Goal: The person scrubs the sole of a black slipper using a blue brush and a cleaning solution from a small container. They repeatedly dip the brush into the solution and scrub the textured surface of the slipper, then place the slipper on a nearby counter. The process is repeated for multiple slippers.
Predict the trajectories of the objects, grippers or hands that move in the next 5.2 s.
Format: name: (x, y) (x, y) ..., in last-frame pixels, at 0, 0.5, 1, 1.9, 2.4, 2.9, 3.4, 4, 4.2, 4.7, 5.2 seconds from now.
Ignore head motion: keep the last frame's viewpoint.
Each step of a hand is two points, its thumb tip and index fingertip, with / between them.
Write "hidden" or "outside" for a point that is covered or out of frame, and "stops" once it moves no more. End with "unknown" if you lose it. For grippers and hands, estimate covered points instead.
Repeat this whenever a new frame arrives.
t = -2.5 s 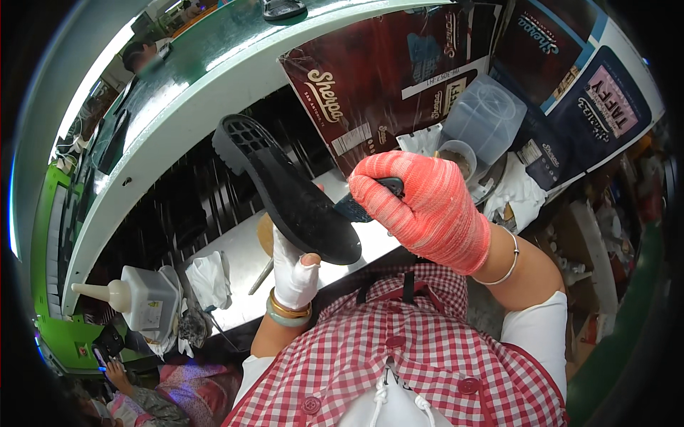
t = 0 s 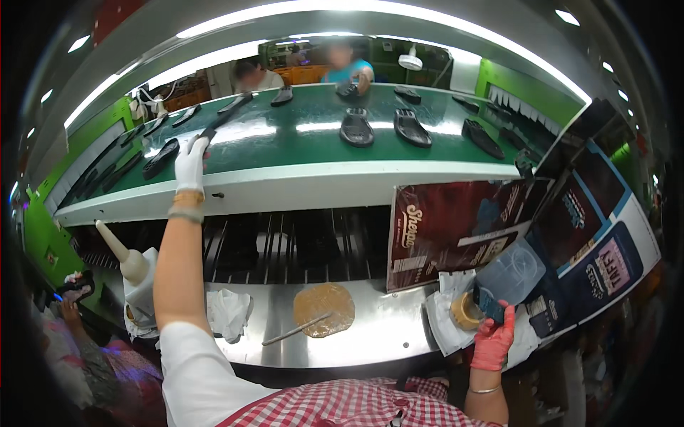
blue brush: (489, 305) (489, 309) (485, 312) (431, 330) (422, 349) (414, 359) (411, 355) (400, 355) (404, 358) (463, 338) (485, 311)
black slipper sole: (222, 120) (362, 303) (397, 333) (402, 327) (402, 320) (407, 327) (411, 346) (403, 371) (403, 372) (400, 341) (374, 350)
left hand: (216, 143)/(207, 135) (363, 345)/(371, 328) (380, 340)/(394, 335) (360, 318)/(397, 324) (357, 314)/(398, 312) (368, 315)/(406, 318) (383, 316)/(417, 334) (388, 321)/(413, 359) (387, 319)/(412, 359) (378, 324)/(397, 329) (343, 347)/(369, 356)
right hand: (513, 312)/(503, 307) (504, 304)/(499, 303) (500, 306)/(495, 305) (452, 321)/(442, 321) (440, 340)/(431, 341) (431, 353)/(425, 350) (425, 340)/(416, 345) (404, 346)/(400, 349) (418, 347)/(411, 348) (494, 326)/(483, 328) (496, 305)/(493, 304)

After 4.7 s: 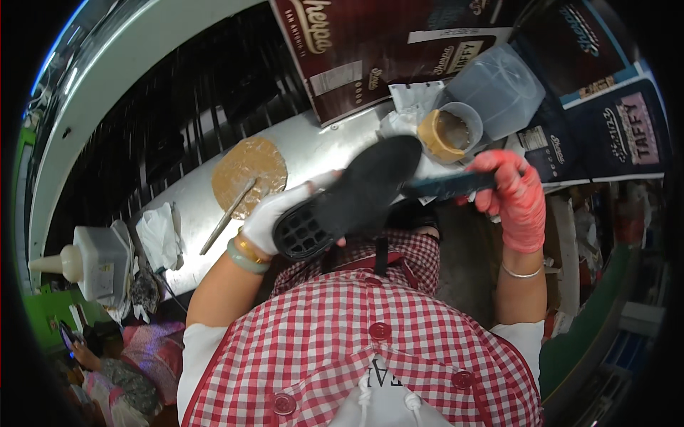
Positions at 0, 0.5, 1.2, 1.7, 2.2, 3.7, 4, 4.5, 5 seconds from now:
blue brush: (449, 186) (471, 138) (424, 187) (428, 191) (458, 154) (411, 230) (382, 235) (307, 214) (305, 193)
black slipper sole: (351, 197) (320, 214) (364, 139) (364, 144) (368, 155) (372, 165) (371, 181) (321, 215) (315, 207)
left hand: (307, 181)/(343, 179) (280, 223)/(320, 224) (327, 177)/(376, 159) (345, 194)/(385, 170) (357, 224)/(396, 186) (317, 179)/(379, 181) (309, 176)/(364, 183) (294, 178)/(327, 204) (290, 168)/(305, 206)
right hand: (499, 168)/(478, 168) (488, 130)/(481, 128) (478, 177)/(452, 169) (474, 190)/(453, 174) (500, 157)/(483, 143) (446, 215)/(429, 213) (411, 219)/(396, 218) (318, 193)/(313, 197) (312, 173)/(310, 181)

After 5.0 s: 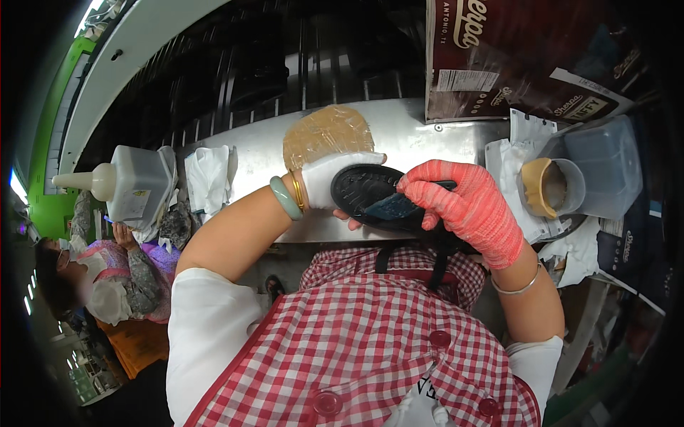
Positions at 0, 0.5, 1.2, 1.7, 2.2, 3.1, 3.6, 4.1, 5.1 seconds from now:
blue brush: (398, 204) (418, 210) (396, 225) (496, 254) (556, 229) (540, 203) (577, 220) (570, 204) (486, 242)
black slipper sole: (390, 203) (396, 204) (396, 215) (395, 206) outside outside outside outside hidden
black slipper sole: hidden hidden hidden (123, 25) (123, 25) (123, 25) (323, 119) (407, 188) (425, 182)
left hand: (381, 157)/(384, 204) (382, 148)/(376, 204) (401, 175)/(391, 230) (347, 185)/(381, 207) unknown
right hand: (415, 187)/(407, 191) (440, 194)/(432, 197) (425, 279)/(423, 254) (500, 342)/(521, 303) (554, 306)/(576, 276) (555, 251)/(562, 223) (603, 234)/(599, 223) (590, 209)/(583, 200) (527, 239)/(509, 226)

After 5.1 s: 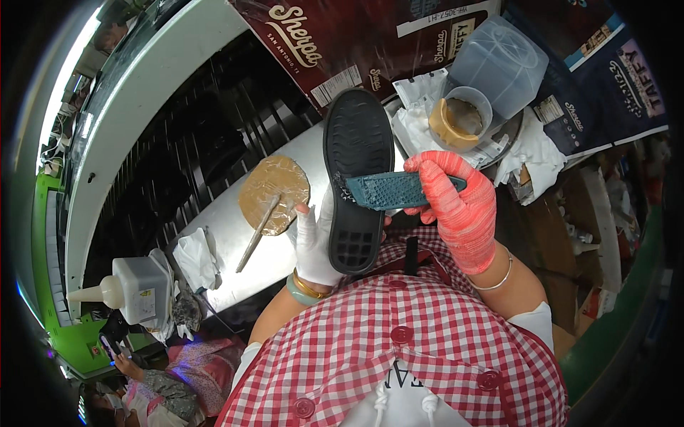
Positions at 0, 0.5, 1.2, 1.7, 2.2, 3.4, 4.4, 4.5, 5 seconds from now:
blue brush: (393, 190) (385, 219) (371, 244) (355, 255) (409, 243) (430, 173) (435, 132) (436, 134) (411, 202)
black slipper sole: (357, 181) (355, 167) (392, 208) (400, 249) (385, 243) (365, 162) (371, 175) (372, 177) (371, 170)
left hand: (286, 202)/(357, 180) (291, 184)/(348, 157) (320, 181)/(389, 188) (341, 183)/(403, 223) (331, 189)/(380, 222) (318, 176)/(368, 164) (347, 228)/(395, 181) (348, 227)/(396, 184) (335, 201)/(385, 177)
right hand: (424, 166)/(409, 167) (408, 203)/(399, 201) (380, 209)/(378, 219) (351, 233)/(355, 234) (430, 223)/(423, 222) (482, 146)/(459, 146) (475, 122)/(457, 116) (473, 119)/(455, 118) (444, 186)/(429, 187)

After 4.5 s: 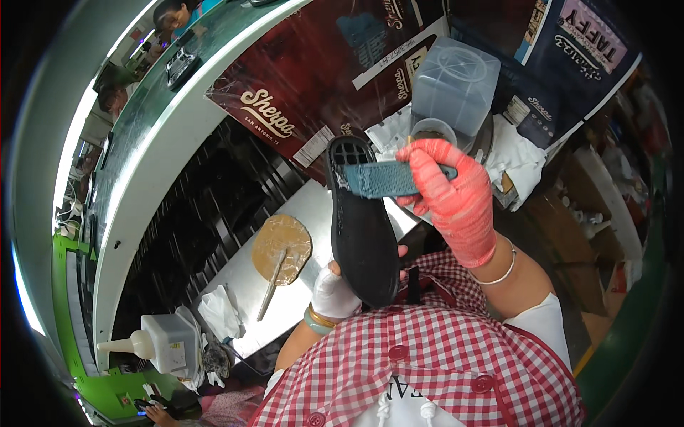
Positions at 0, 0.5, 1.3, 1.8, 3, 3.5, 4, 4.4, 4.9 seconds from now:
blue brush: (387, 179) (381, 239) (364, 271) (351, 272) (410, 264) (357, 277) (419, 181) (420, 160) (418, 168)
black slipper sole: (361, 221) (360, 214) (388, 233) (392, 266) (372, 283) (371, 272) (363, 251) (130, 148) (211, 38)
left hand: (333, 268)/(376, 225) (323, 249)/(366, 220) (329, 232)/(375, 227) (358, 240)/(389, 252) (341, 251)/(363, 262) (349, 239)/(377, 255) (315, 270)/(349, 257) (88, 215)/(107, 178) (95, 222)/(84, 226)
right hand: (415, 157)/(402, 160) (405, 220)/(395, 223) (378, 248)/(372, 249) (349, 252)/(355, 253) (411, 244)/(414, 243) (399, 298)/(384, 281) (468, 186)/(454, 166) (464, 166)/(453, 151) (456, 171)/(450, 159)

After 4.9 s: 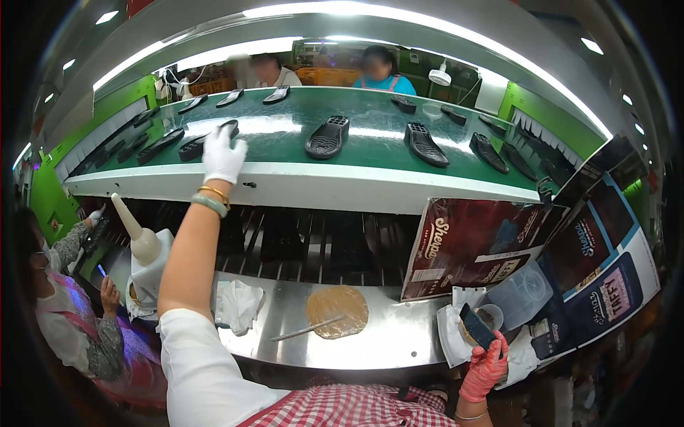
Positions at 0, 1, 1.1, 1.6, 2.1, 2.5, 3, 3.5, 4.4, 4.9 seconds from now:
blue brush: (479, 329) (500, 330) (500, 330) (497, 325) (484, 337) (454, 339) (441, 359) (432, 370) (420, 367) (438, 376)
black slipper sole: (207, 141) (343, 271) (402, 308) (403, 337) (407, 338) (417, 336) (418, 331) (423, 338) (414, 382) (409, 376)
left hand: (242, 139)/(227, 127) (370, 351)/(363, 287) (405, 368)/(399, 323) (389, 370)/(403, 334) (394, 337)/(411, 343) (393, 327)/(419, 330) (393, 320)/(419, 322) (395, 322)/(427, 330) (412, 335)/(427, 373) (407, 332)/(417, 367)
right hand: (498, 341)/(496, 334) (515, 328)/(511, 327) (513, 327)/(510, 326) (511, 321)/(507, 320) (509, 334)/(500, 333) (479, 333)/(469, 331) (460, 354)/(451, 352) (449, 367)/(444, 363) (427, 356)/(424, 359) (458, 365)/(452, 367)

